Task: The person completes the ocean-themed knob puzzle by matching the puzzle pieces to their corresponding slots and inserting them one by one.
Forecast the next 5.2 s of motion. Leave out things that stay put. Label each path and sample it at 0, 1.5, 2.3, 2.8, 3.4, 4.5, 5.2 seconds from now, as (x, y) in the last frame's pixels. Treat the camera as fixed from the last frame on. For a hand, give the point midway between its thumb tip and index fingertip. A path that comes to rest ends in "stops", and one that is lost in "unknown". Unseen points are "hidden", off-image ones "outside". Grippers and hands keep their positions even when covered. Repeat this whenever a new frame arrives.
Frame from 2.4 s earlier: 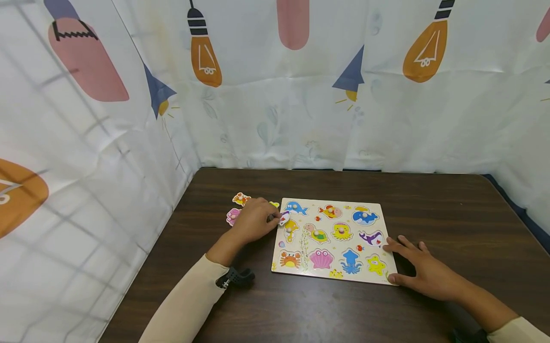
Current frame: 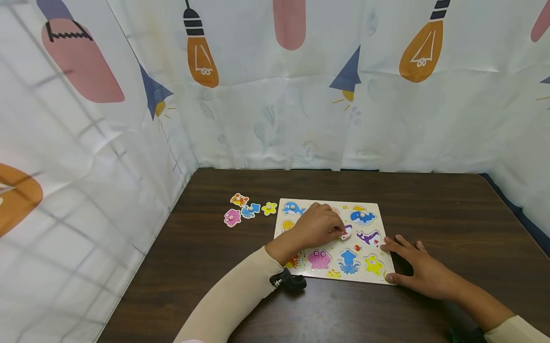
purple shark puzzle piece: (345, 232) (372, 237) (375, 238) (377, 238) (379, 239) (372, 237) (368, 238)
left hand: (337, 236) (361, 242) (367, 242) (367, 242) (370, 244) (361, 245) (329, 234)

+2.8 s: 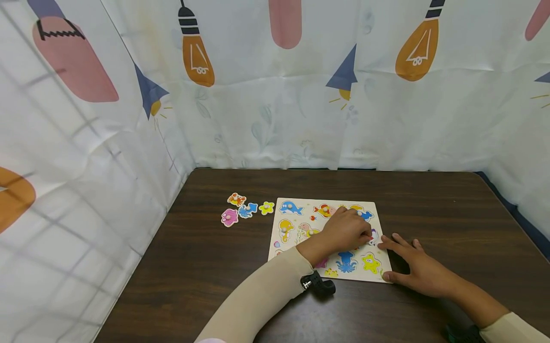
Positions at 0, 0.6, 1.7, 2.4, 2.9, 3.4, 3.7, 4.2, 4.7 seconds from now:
left hand: (364, 241) (367, 243) (358, 244) (326, 233) (291, 222) (254, 210) (240, 207) (227, 203) (223, 200)

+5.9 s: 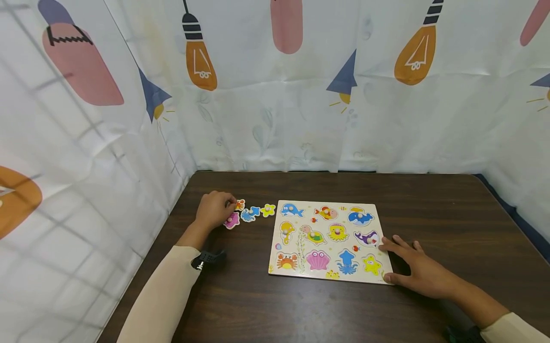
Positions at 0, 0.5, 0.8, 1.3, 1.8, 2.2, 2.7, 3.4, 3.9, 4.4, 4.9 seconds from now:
orange crab puzzle piece: (239, 205) (242, 207) (249, 214) (262, 228) (273, 241) (277, 246) (283, 251) (289, 260) stops
left hand: (225, 205) (229, 208) (236, 215) (249, 231) (260, 244) (264, 249) (268, 256) (276, 263) (278, 264) (277, 264) (262, 242)

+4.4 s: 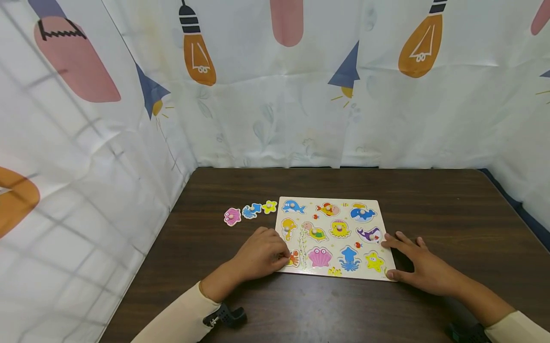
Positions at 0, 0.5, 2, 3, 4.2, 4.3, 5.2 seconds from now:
pink shell puzzle piece: (232, 216) (232, 216) (235, 217) (237, 221) (281, 236) (285, 237) (309, 249)
left hand: (279, 262) (263, 240) (223, 216) (223, 222) (269, 239) (273, 240) (297, 253)

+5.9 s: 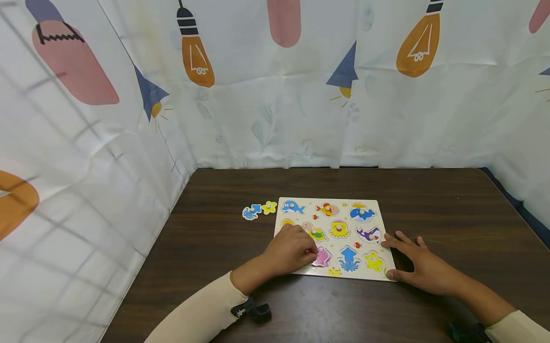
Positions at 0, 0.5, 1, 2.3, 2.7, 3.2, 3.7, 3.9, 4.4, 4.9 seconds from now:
blue squid puzzle piece: (252, 212) (252, 212) (252, 212) (252, 212) (252, 212) (253, 212) (254, 213) (255, 215) (256, 216) (270, 222)
left hand: (308, 258) (311, 259) (312, 261) (257, 221) (246, 212) (243, 211) (243, 214) (243, 215) (245, 217) (259, 223)

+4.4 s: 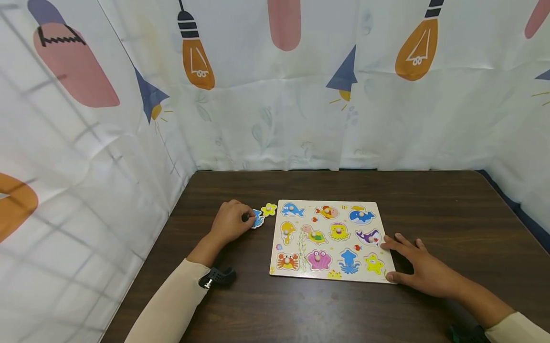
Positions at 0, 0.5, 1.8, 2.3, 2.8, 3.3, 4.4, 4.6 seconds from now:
blue squid puzzle piece: (256, 218) (271, 224) (319, 247) (329, 251) (342, 257) (350, 261) stops
left hand: (245, 220) (259, 225) (308, 249) (319, 252) (332, 256) (339, 260) (344, 263) (343, 263)

